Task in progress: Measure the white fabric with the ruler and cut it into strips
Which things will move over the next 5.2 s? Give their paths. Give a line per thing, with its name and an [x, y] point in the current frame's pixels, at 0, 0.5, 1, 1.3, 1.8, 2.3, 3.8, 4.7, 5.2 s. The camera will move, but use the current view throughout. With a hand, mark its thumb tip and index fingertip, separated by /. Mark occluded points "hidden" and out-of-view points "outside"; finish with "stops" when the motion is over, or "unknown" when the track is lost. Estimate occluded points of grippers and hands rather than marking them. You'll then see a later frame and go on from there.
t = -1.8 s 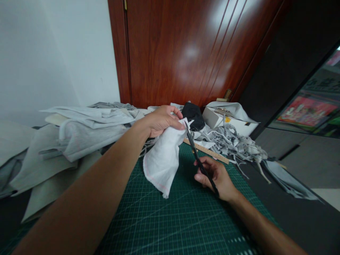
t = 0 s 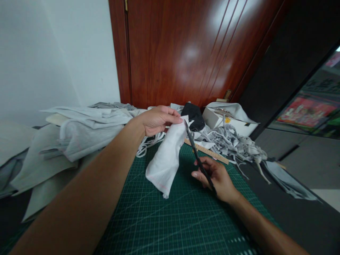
black scissors: [199, 162] [199, 162] [199, 162] [200, 162] [201, 163] [201, 162] [227, 132] [212, 133] [218, 139]
white fabric piece: [166, 157] [166, 157] [166, 158] [166, 159] [167, 159] [167, 159] [189, 169] [195, 183] [185, 171]
left hand: [184, 124]/[181, 121] [184, 124]/[179, 118] [185, 125]/[181, 118] [186, 128]/[183, 121] [189, 129]/[185, 122] [189, 128]/[186, 122] [221, 130]/[211, 126] [195, 176]/[190, 162] [185, 149]/[175, 144]
right hand: [191, 173]/[195, 167] [190, 173]/[195, 167] [190, 175]/[195, 168] [191, 174]/[195, 167] [191, 173]/[195, 167] [191, 171]/[196, 166] [210, 151]/[217, 142] [205, 148]/[206, 140] [212, 155]/[213, 146]

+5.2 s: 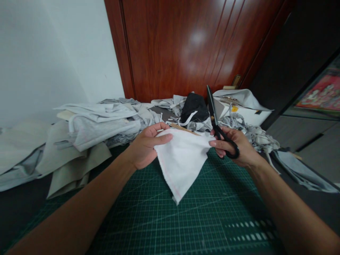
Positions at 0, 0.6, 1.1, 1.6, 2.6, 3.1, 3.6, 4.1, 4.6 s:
black scissors: [217, 127] [189, 145] [199, 135] [207, 135] [209, 134] [208, 133] [204, 133] stops
white fabric piece: [181, 159] [179, 175] [186, 166] [189, 162] [181, 145] [192, 163] [188, 164] [191, 167] [192, 165]
left hand: [177, 138]/[169, 133] [192, 161]/[179, 138] [194, 162]/[191, 154] [190, 164]/[192, 150] [180, 133]/[172, 130] [194, 144]/[191, 147] [195, 155]/[190, 151] [197, 159]/[194, 155] [194, 158]/[189, 154]
right hand: [209, 144]/[211, 135] [186, 165]/[189, 155] [191, 152]/[195, 145] [196, 150]/[200, 141] [198, 134]/[198, 140] [194, 151]/[204, 140] [192, 155]/[202, 142] [193, 158]/[202, 144] [196, 158]/[203, 144]

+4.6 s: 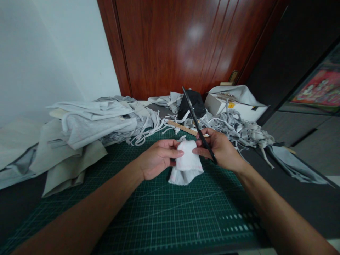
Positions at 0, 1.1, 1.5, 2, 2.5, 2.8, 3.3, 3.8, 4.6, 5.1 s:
black scissors: [200, 132] [201, 132] [200, 132] [202, 130] [192, 107] [188, 127] [192, 133] [195, 133] [197, 132] [199, 141]
white fabric piece: [187, 161] [188, 161] [187, 161] [187, 159] [186, 141] [182, 149] [184, 153] [185, 156] [182, 151] [182, 141]
left hand: [188, 154]/[184, 151] [188, 156]/[194, 143] [186, 149]/[181, 148] [183, 148]/[175, 149] [183, 136]/[183, 134] [180, 148]/[184, 139] [181, 157]/[189, 140] [182, 162]/[190, 144] [174, 162]/[182, 139] [177, 153]/[178, 126]
right hand: [190, 154]/[198, 140] [191, 154]/[200, 140] [191, 153]/[199, 140] [192, 149]/[200, 138] [190, 131]/[193, 117] [186, 145]/[188, 135] [185, 149]/[189, 139] [190, 149]/[192, 139] [187, 148]/[195, 138] [194, 148]/[196, 152]

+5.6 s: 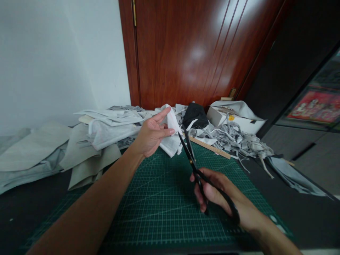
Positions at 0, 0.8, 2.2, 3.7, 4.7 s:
black scissors: [195, 171] [188, 167] [181, 141] [181, 147] [181, 148]
white fabric piece: [173, 135] [172, 130] [172, 127] [172, 130] [173, 130]
right hand: [202, 188]/[196, 185] [190, 179]/[184, 178] [183, 147]/[177, 150] [181, 160]/[179, 156] [181, 161]/[181, 158]

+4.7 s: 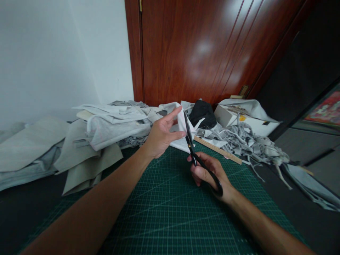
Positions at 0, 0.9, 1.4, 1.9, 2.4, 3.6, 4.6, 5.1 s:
black scissors: [192, 152] [192, 153] [192, 153] [192, 154] [191, 155] [189, 158] [192, 156] [192, 156]
left hand: [190, 136]/[184, 107] [188, 135]/[183, 107] [189, 134]/[183, 106] [188, 132]/[182, 107] [181, 123]/[175, 112] [175, 117]/[174, 115] [186, 128]/[182, 109] [187, 132]/[183, 109]
right hand: [193, 170]/[190, 164] [189, 169]/[190, 166] [187, 169]/[190, 165] [185, 170]/[189, 165] [183, 173]/[189, 166] [181, 177]/[186, 169] [188, 174]/[189, 166] [190, 173]/[188, 167]

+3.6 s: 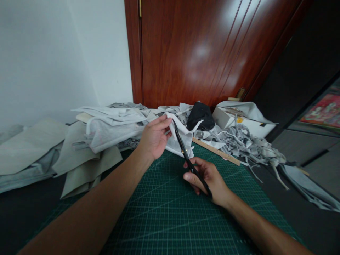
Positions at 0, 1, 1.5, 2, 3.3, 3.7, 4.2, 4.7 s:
white fabric piece: [179, 137] [185, 132] [184, 130] [183, 130] [184, 130] [182, 130] [178, 137] [178, 140]
left hand: [174, 119]/[173, 117] [185, 130]/[181, 112] [186, 134]/[182, 112] [186, 134]/[181, 111] [183, 134]/[179, 112] [176, 131]/[175, 116] [171, 120]/[171, 120] [169, 120]/[164, 122]
right hand: [180, 179]/[185, 170] [187, 175]/[188, 168] [189, 175]/[187, 169] [189, 173]/[188, 169] [183, 172]/[186, 169] [181, 175]/[186, 171] [178, 184]/[183, 174] [178, 182]/[184, 173]

